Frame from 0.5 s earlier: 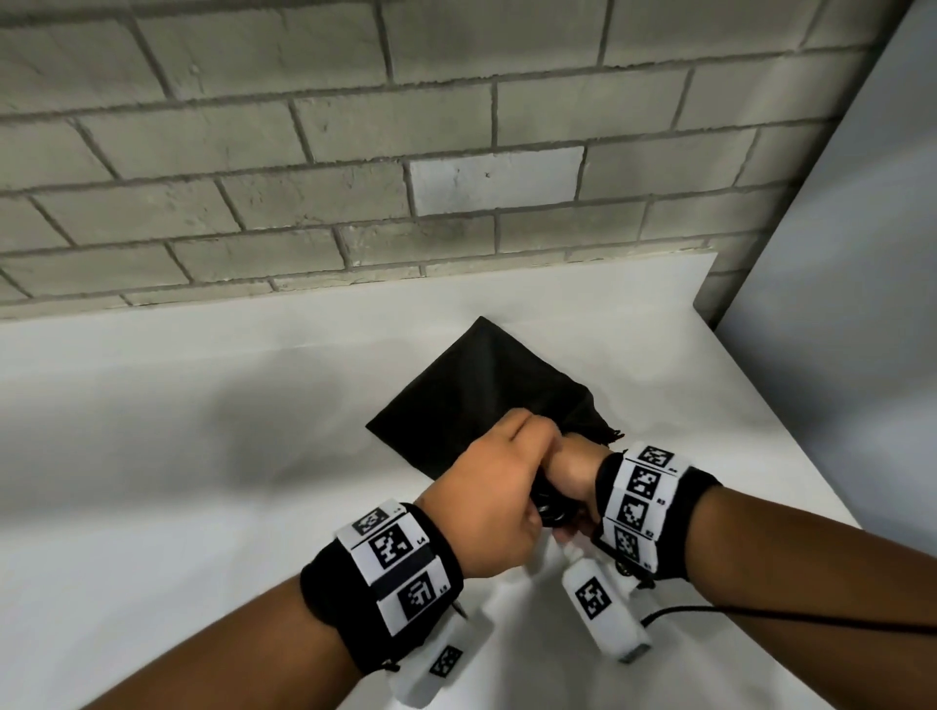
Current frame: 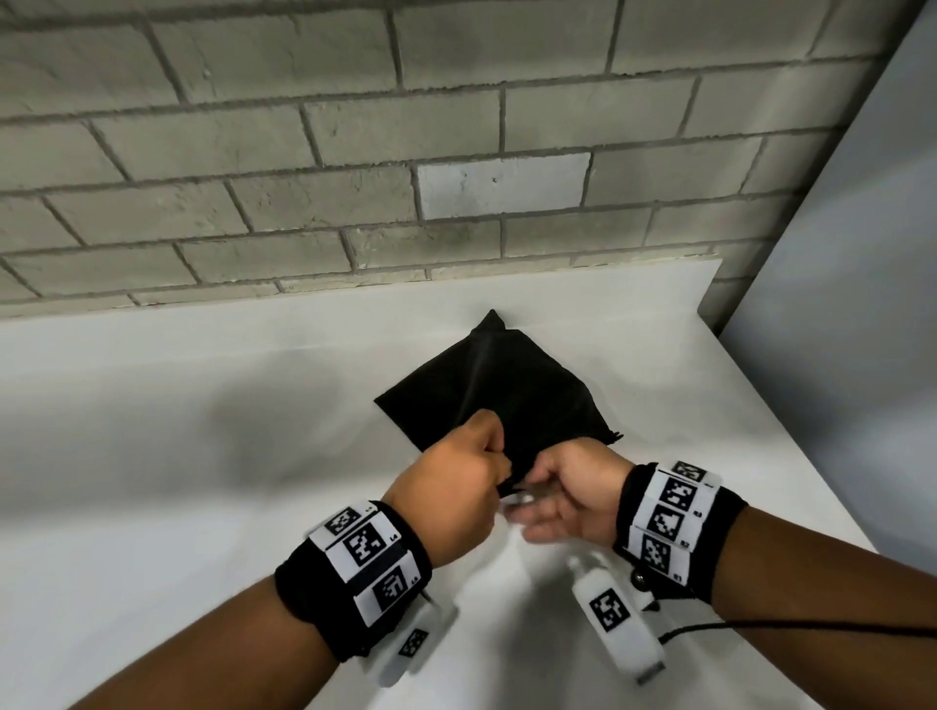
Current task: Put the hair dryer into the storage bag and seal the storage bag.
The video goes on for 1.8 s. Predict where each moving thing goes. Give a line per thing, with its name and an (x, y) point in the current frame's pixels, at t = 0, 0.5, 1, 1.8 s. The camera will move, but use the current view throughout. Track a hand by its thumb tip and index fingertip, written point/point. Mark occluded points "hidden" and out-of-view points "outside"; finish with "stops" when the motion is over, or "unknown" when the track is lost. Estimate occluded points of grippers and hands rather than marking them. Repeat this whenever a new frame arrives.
black fabric storage bag: (495, 392) (494, 401) (535, 361) (730, 394)
left hand: (475, 489)/(484, 500) (393, 497)/(407, 503) (433, 376)/(415, 383) (637, 293)/(619, 304)
right hand: (530, 480)/(510, 484) (617, 435)/(605, 432) (634, 322)/(642, 343) (830, 270)/(866, 269)

